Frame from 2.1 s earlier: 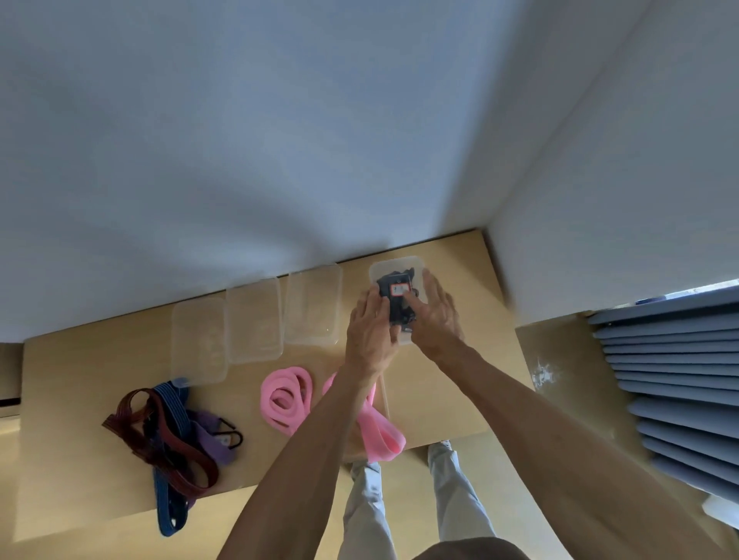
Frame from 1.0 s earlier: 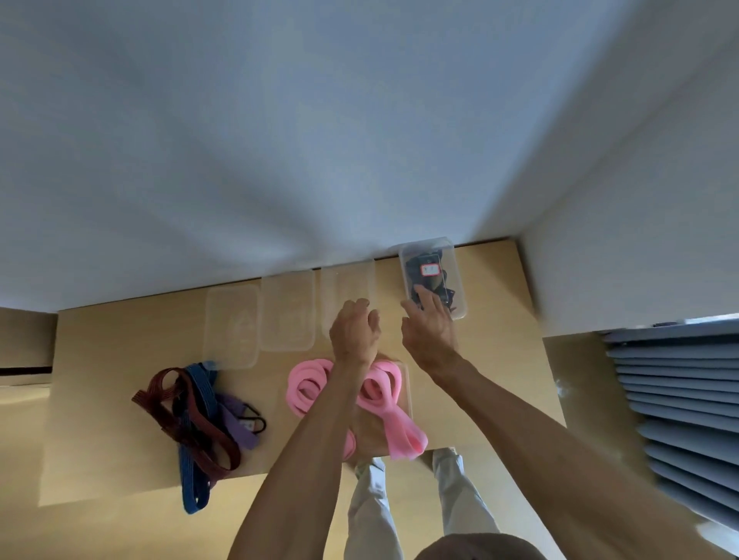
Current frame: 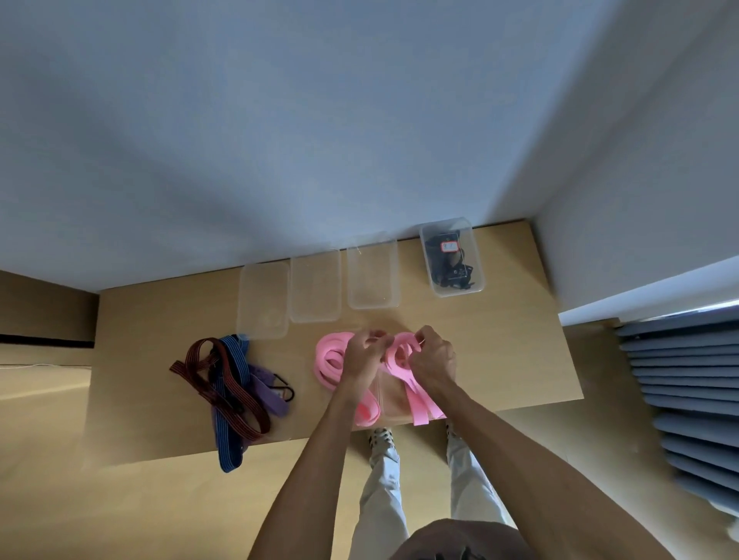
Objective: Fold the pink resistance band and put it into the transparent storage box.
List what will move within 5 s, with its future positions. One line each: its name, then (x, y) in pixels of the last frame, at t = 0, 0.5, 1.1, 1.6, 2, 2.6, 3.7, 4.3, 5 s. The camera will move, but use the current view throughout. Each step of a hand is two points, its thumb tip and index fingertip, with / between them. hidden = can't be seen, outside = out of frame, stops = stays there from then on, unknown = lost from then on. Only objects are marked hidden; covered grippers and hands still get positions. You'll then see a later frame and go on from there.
pink resistance band: (404, 367) (410, 362) (421, 319) (403, 352) (470, 361) (473, 317) (395, 320) (383, 331) (397, 310)
left hand: (391, 339)/(386, 338) (392, 341)/(401, 344) (411, 305)/(426, 291) (378, 283)/(375, 302) (443, 322)/(437, 323) (448, 303)/(437, 292) (377, 294)/(384, 296) (308, 315)/(293, 292) (390, 290)/(400, 304)
right hand: (409, 349)/(416, 344) (431, 344)/(419, 343) (438, 285)/(435, 279) (384, 293)/(390, 295) (462, 314)/(452, 333) (474, 272)/(467, 265) (410, 282)/(402, 287) (422, 299)/(411, 300) (411, 253)/(407, 283)

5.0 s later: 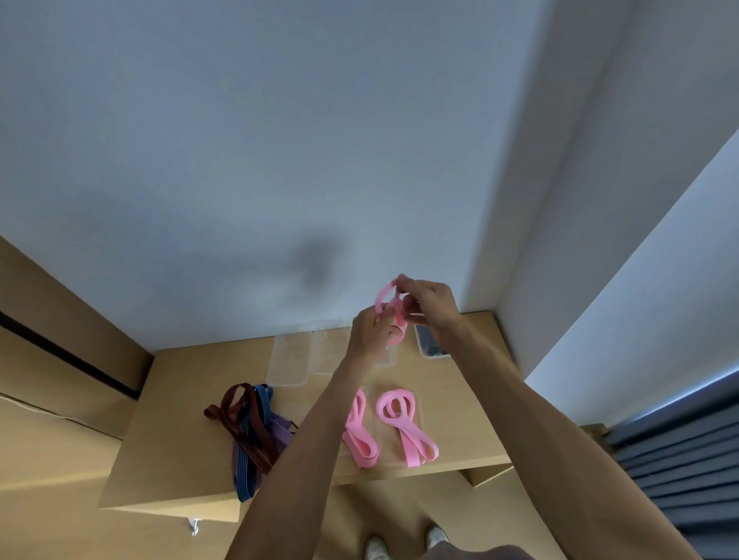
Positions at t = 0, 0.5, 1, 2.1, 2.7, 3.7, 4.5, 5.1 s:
pink resistance band: (394, 312) (382, 310) (390, 342) (387, 311) (377, 312) (377, 327) (375, 335) (381, 338)
left hand: (390, 312)/(396, 322) (370, 309)/(374, 306) (377, 325)/(378, 326) (361, 314)/(366, 313) (352, 316)/(356, 317) (372, 336)/(376, 334) (369, 348)/(368, 342) (374, 325)/(375, 334)
right hand: (401, 280)/(399, 301) (416, 352)/(409, 352) (404, 316)/(410, 320) (420, 310)/(414, 317) (412, 304)/(406, 304) (413, 302)/(402, 306) (374, 337)/(389, 318) (384, 326)/(390, 323)

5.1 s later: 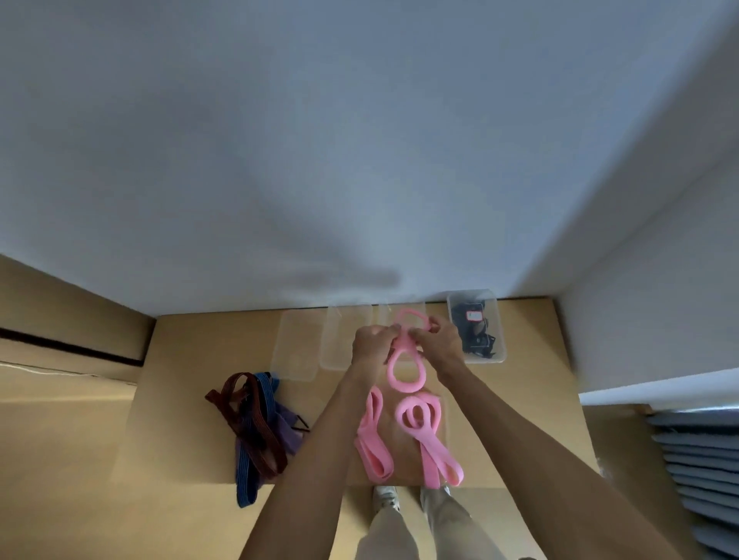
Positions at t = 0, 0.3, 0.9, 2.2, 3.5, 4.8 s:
pink resistance band: (405, 346) (403, 333) (399, 326) (400, 343) stops
pink resistance band: (428, 438) (428, 438) (428, 438) (418, 430) (523, 422) (432, 381)
left hand: (397, 330)/(398, 342) (397, 335)/(401, 331) (386, 334)/(389, 321) (403, 408)/(403, 409) (495, 411)/(526, 414) (409, 383)/(414, 393)
right hand: (410, 333)/(418, 326) (408, 319)/(412, 316) (412, 325)/(412, 316) (427, 416)/(431, 420) (524, 413)/(511, 405) (469, 370)/(457, 367)

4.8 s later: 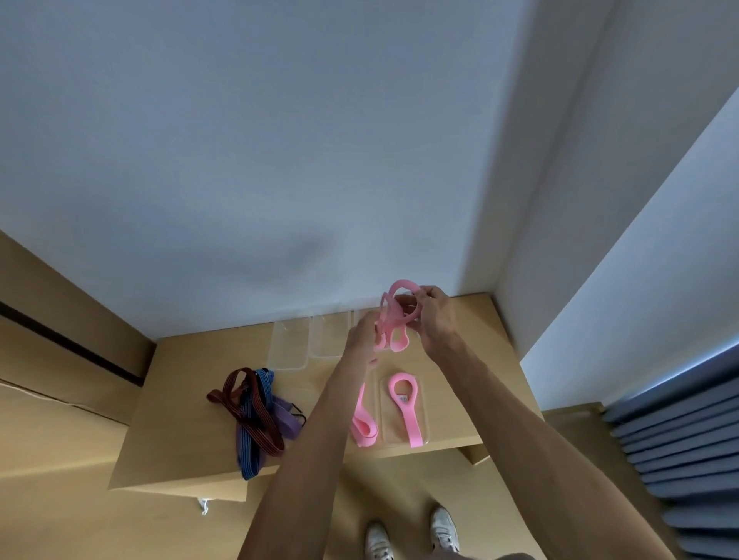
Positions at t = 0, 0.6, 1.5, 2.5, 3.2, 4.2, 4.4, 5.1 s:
pink resistance band: (396, 314) (394, 327) (399, 322) (407, 321) (371, 307) (370, 330) stops
left hand: (380, 317)/(385, 327) (387, 326)/(387, 322) (384, 334)/(392, 324) (409, 322)/(404, 322) (373, 310)/(370, 306) (359, 327)/(364, 320) (364, 319)/(365, 318) (368, 305)/(372, 307)
right hand: (418, 296)/(410, 296) (414, 322)/(403, 318) (410, 312)/(416, 306) (415, 305)/(412, 307) (379, 298)/(373, 294) (373, 328)/(372, 318) (376, 320)/(371, 318) (382, 320)/(378, 311)

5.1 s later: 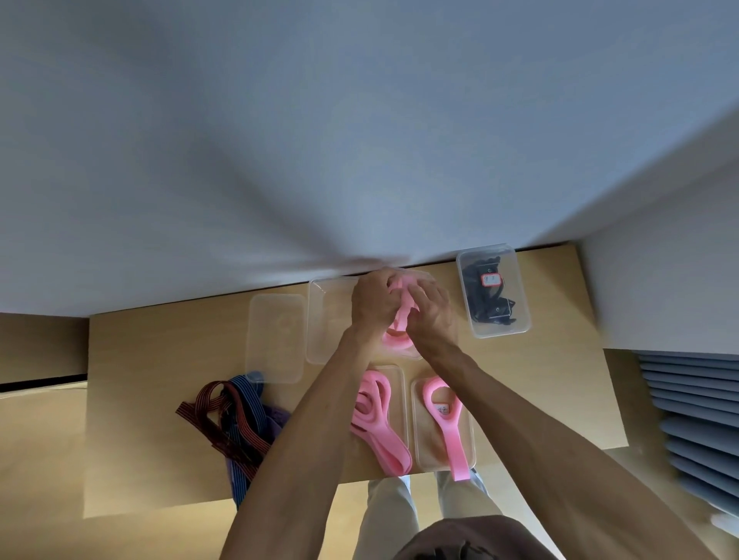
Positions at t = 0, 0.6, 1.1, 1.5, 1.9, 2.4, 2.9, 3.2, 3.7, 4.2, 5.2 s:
pink resistance band: (449, 427) (449, 427) (449, 427) (450, 422) (460, 420) (604, 437) (633, 534) (573, 544) (558, 530) (550, 511) (499, 451)
left hand: (397, 285)/(401, 287) (387, 315)/(397, 298) (393, 354)/(405, 343) (433, 383)/(427, 387) (453, 410)/(452, 400) (578, 435)/(595, 473) (606, 519)/(652, 548) (531, 499)/(551, 508) (502, 550)/(509, 555) (548, 520)/(544, 491) (479, 432)/(464, 416)
right hand: (419, 310)/(411, 292) (418, 321)/(411, 306) (460, 355)/(446, 343) (457, 395)/(465, 384) (479, 393)/(478, 392) (643, 421)/(619, 428) (640, 482)/(642, 490) outside (610, 476)/(561, 474) (600, 452)/(574, 451) (567, 435)/(576, 432)

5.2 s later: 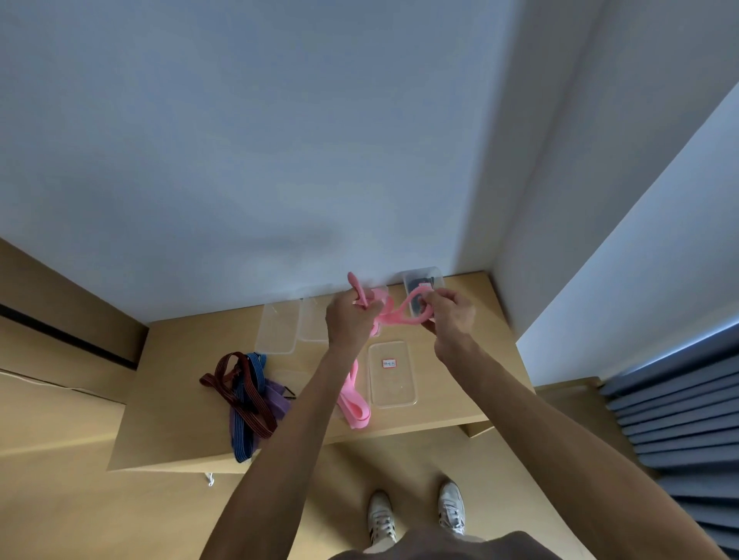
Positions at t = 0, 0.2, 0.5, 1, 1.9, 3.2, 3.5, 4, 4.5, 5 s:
pink resistance band: (390, 312) (395, 301) (400, 300) (400, 295) (405, 307) (364, 296) (364, 298) (366, 302) (368, 303) (377, 307)
left hand: (380, 302)/(374, 299) (396, 304)/(393, 292) (387, 299)/(410, 297) (397, 292)/(405, 305) (393, 315)/(402, 307) (359, 295)/(359, 294) (352, 306)/(358, 297) (353, 310)/(362, 301) (364, 315)/(366, 302) (361, 323)/(363, 316)
right hand: (422, 299)/(426, 295) (403, 284)/(407, 285) (406, 273)/(405, 297) (399, 278)/(397, 291) (436, 285)/(428, 292) (370, 300)/(369, 295) (374, 303)/(372, 300) (374, 321)/(375, 305) (373, 327)/(373, 300) (402, 324)/(398, 317)

